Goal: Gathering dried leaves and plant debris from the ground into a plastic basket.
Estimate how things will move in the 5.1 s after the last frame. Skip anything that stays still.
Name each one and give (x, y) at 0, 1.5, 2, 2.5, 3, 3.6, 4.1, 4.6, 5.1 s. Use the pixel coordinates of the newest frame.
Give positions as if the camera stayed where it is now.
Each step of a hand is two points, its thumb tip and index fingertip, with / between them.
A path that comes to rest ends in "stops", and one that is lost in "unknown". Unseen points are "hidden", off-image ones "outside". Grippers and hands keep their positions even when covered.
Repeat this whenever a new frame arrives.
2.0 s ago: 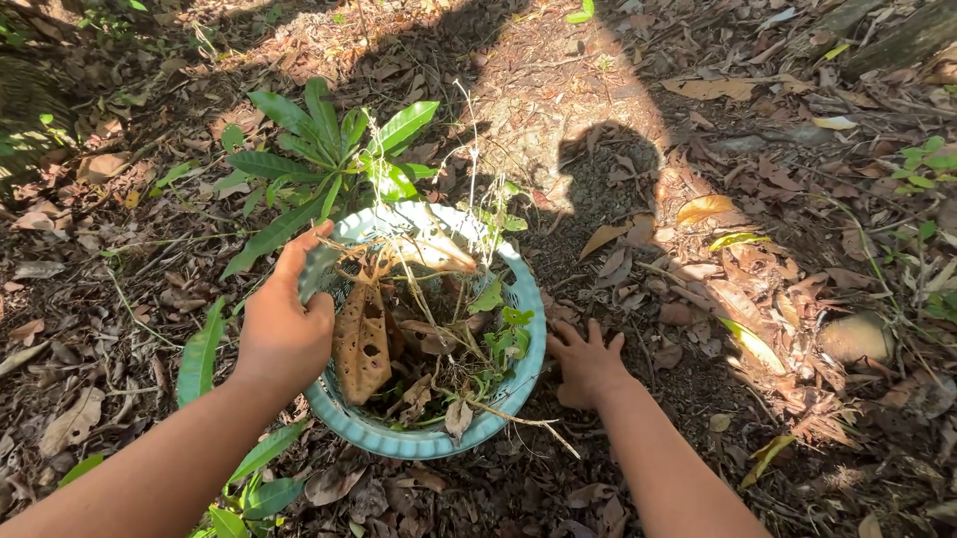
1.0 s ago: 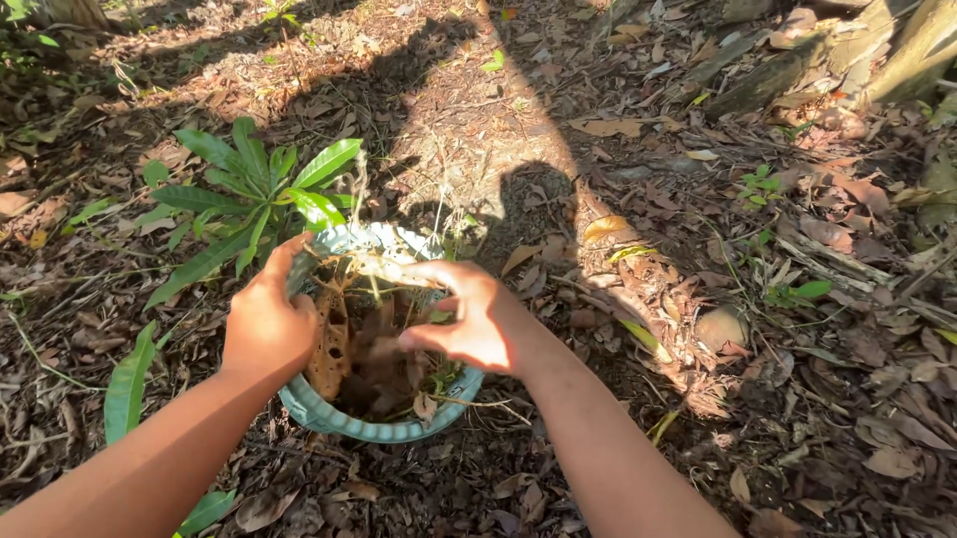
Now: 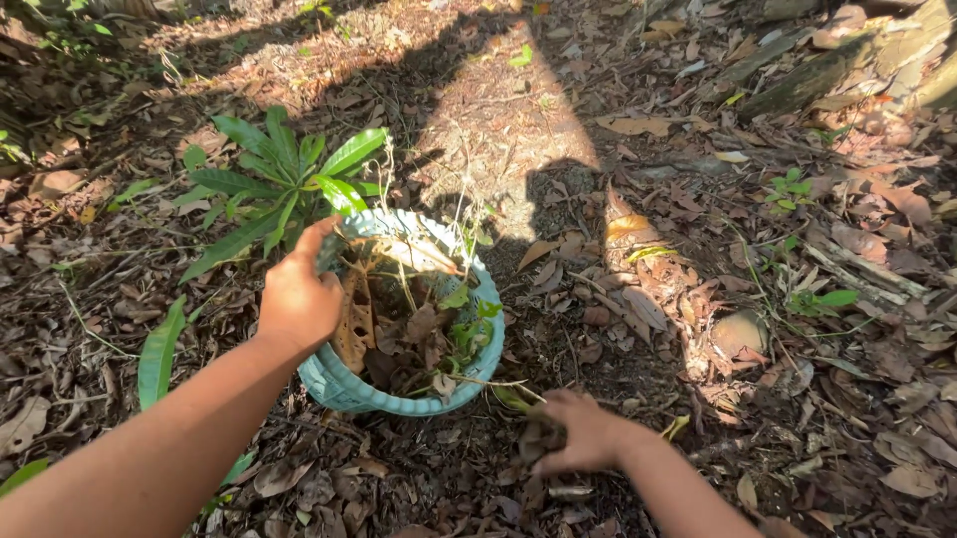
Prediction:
light blue plastic basket: (401, 314) (734, 347) (725, 336) (729, 331) (720, 334) (728, 344) (745, 344) stops
handful of dark leaf debris: (538, 439) (693, 336) hidden hidden hidden hidden hidden hidden hidden
handful of brown dried leaves: hidden hidden hidden (447, 307) (463, 305) (653, 275) (697, 302) (697, 302) hidden
handful of reddish dried leaves: hidden (369, 342) (369, 342) (369, 342) (369, 342) (369, 342) (369, 342) (368, 334) (602, 265)
left hand: (322, 274)/(335, 216) (624, 282)/(618, 242) (469, 276)/(466, 266) (471, 341)/(459, 300) (459, 333)/(458, 317) (650, 277)/(633, 233) (379, 282)/(377, 279) (392, 338)/(384, 337) (606, 264)/(607, 225)
right hand: (541, 469)/(532, 416) (674, 333)/(696, 307) (659, 371)/(646, 340) (630, 349)/(646, 342) (625, 365)/(641, 353) (625, 371)/(638, 360) (628, 368)/(654, 367) (627, 366)/(653, 371) (612, 367)/(639, 364)

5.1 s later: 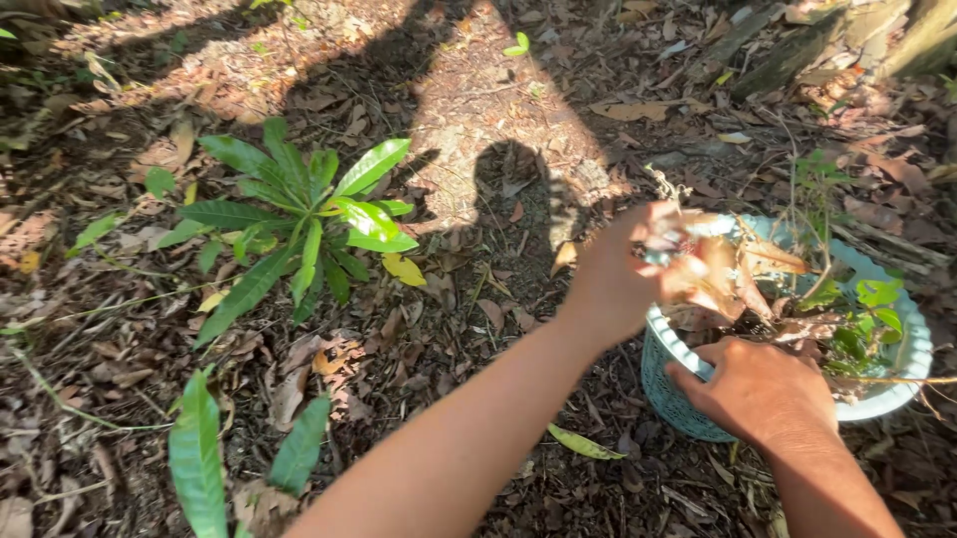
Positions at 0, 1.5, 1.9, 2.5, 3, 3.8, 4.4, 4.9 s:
light blue plastic basket: (785, 323) (588, 257) (588, 257) (588, 257) (588, 257) (617, 259) (616, 250) (595, 258)
handful of reddish dried leaves: (694, 269) (622, 277) stops
handful of tan dried leaves: hidden hidden hidden hidden hidden (342, 373) (364, 354) (343, 152)
left hand: (671, 261)/(662, 215) (322, 514)/(359, 451) (319, 496)/(298, 455) (289, 466)/(304, 475) (255, 447)/(201, 397) (378, 390)/(323, 325) (346, 378)/(339, 338) (388, 165)/(363, 160)
right hand: (676, 369)/(697, 359) outside/(346, 532) (326, 510)/(305, 531) outside (338, 493)/(344, 486) (558, 337)/(585, 335) (542, 323)/(565, 311) (524, 325)/(546, 312)

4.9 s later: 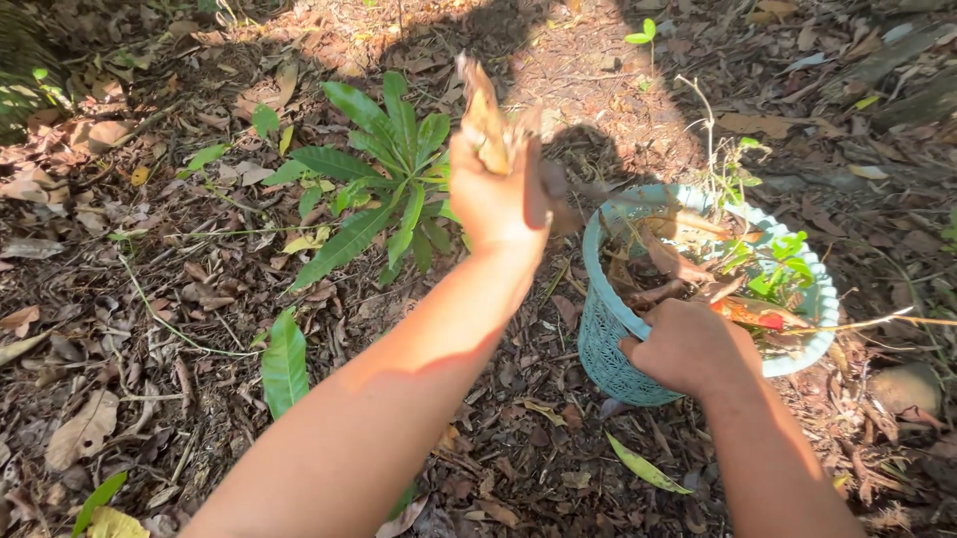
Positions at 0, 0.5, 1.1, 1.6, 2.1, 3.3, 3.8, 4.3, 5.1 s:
light blue plastic basket: (706, 291) (716, 293) (740, 294) (736, 298) (741, 295) (733, 302) (738, 298) (744, 300) (739, 293)
handful of tan dried leaves: (490, 127) (739, 217) (739, 217) (739, 217) (739, 217) hidden hidden hidden hidden
handful of brown dried leaves: hidden hidden hidden (483, 288) (497, 280) (777, 216) (770, 264) (778, 262) (778, 262)
left hand: (535, 150)/(510, 139) (610, 191)/(593, 152) (474, 326)/(452, 278) (495, 326)/(493, 247) (467, 288)/(482, 275) (727, 268)/(737, 231) (704, 305)/(704, 293) (552, 242)/(539, 248) (527, 407)/(534, 335)
right hand: (625, 347)/(648, 338) (639, 351)/(661, 349) (650, 357)/(676, 353) (649, 358)/(679, 358) (652, 348)/(677, 343) (663, 348)/(679, 342) (654, 348)/(694, 351) (671, 354)/(685, 336) (669, 342)/(684, 326)

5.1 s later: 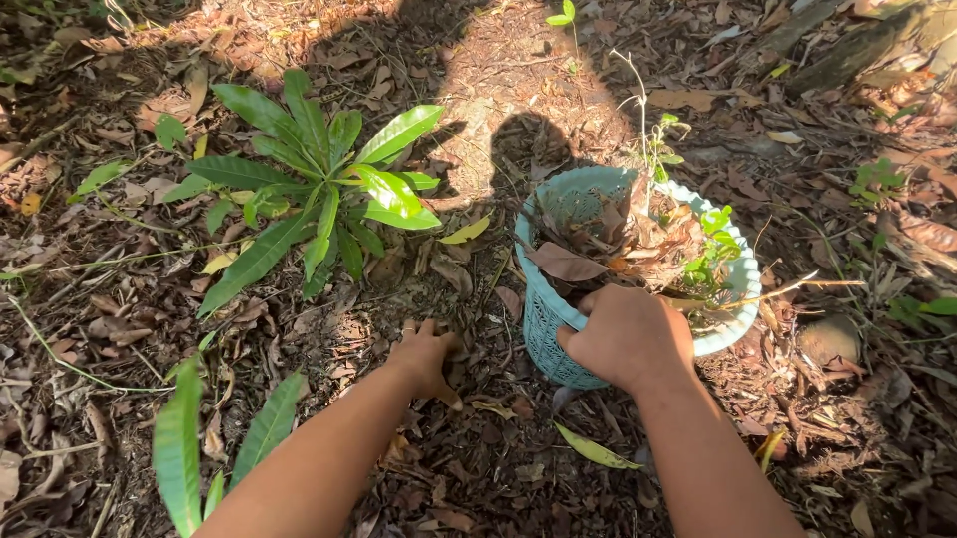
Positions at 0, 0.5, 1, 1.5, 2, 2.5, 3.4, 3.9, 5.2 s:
light blue plastic basket: (639, 275) (644, 276) (651, 279) (661, 273) (660, 271) (656, 270) (649, 271) (623, 265) outside
handful of dark leaf debris: (446, 356) (453, 283) (602, 257) (625, 257) hidden hidden hidden hidden hidden
handful of dark dried leaves: hidden hidden hidden hidden (447, 512) (441, 403) (620, 253) hidden hidden
left hand: (456, 415)/(460, 341) (466, 281)/(464, 279) (637, 210)/(609, 162) (467, 484)/(473, 402) outside/(461, 479) (436, 409)/(434, 409) (595, 188)/(567, 128) (567, 247)/(524, 209) outside
right hand: (564, 336)/(582, 316) (571, 335)/(589, 318) (571, 331)/(596, 320) (585, 330)/(609, 320) (584, 333)/(608, 331) (581, 335)/(608, 337) (574, 333)/(607, 294) (705, 337)/(739, 317) outside

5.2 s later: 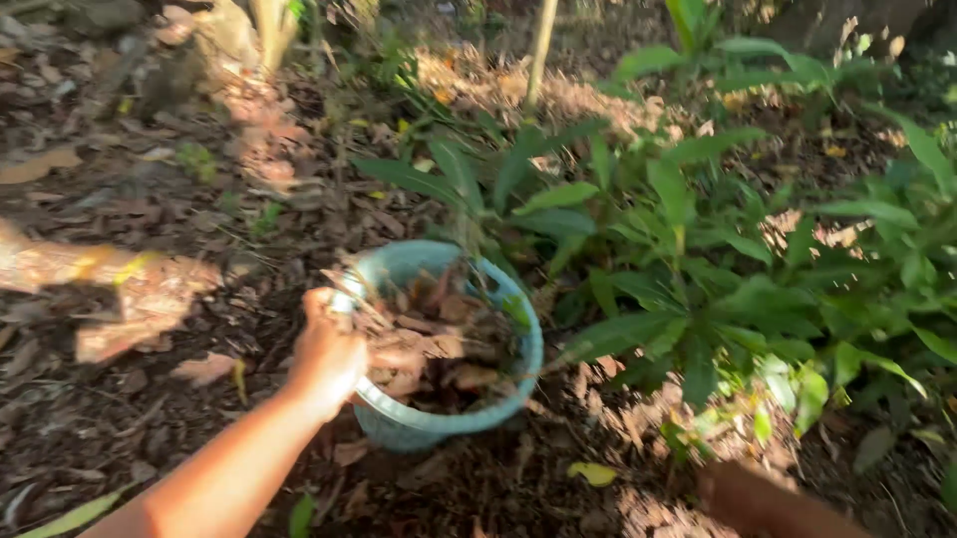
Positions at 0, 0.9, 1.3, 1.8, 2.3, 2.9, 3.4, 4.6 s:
light blue plastic basket: (438, 344) (420, 321) (444, 320) stops
small green weed sprig: hidden (660, 419) (669, 433) (620, 272) (501, 271) stops
left hand: (352, 343)/(336, 305) (344, 322)/(333, 286) (404, 344)/(403, 322) (455, 358)/(460, 337) (440, 341)/(434, 312) (436, 334)/(405, 290) (440, 336)/(417, 296) (447, 334)/(424, 291)
right hand: (702, 488)/(714, 486) (665, 439)/(654, 448) (672, 441)/(661, 452) (618, 285)/(586, 280) (617, 402)/(609, 389) (737, 421)/(747, 403) (750, 397)/(739, 387) (573, 398)/(581, 353)

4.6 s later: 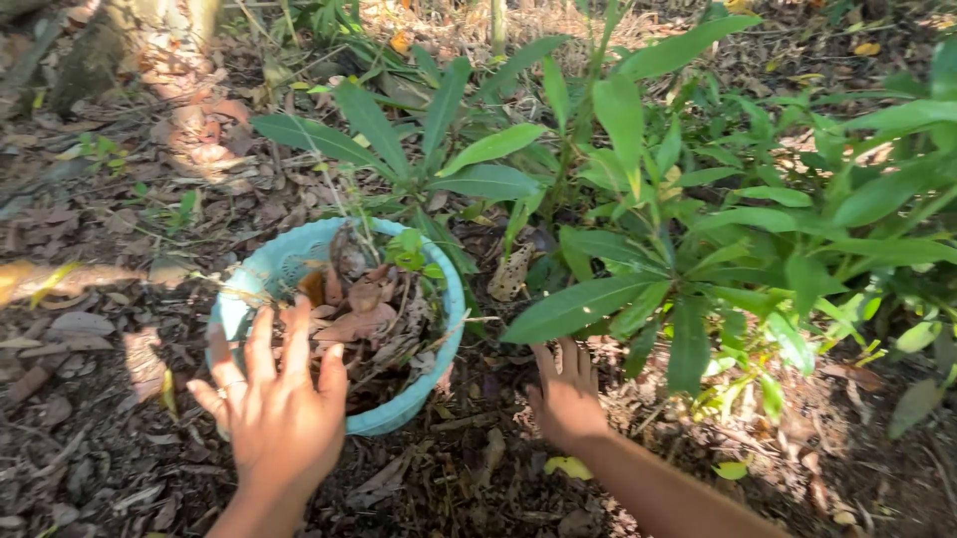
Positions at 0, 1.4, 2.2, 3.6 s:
light blue plastic basket: (336, 326) (336, 326) (336, 326) outside
handful of broad brown dried leaves: (559, 356) (352, 286) (352, 321) (352, 321)
left hand: (336, 354)/(301, 304) (321, 369)/(284, 311) (247, 378)/(129, 361) outside
right hand: (534, 389)/(539, 334) (400, 304)/(381, 264) (511, 445)/(493, 434) (389, 464)/(371, 439)

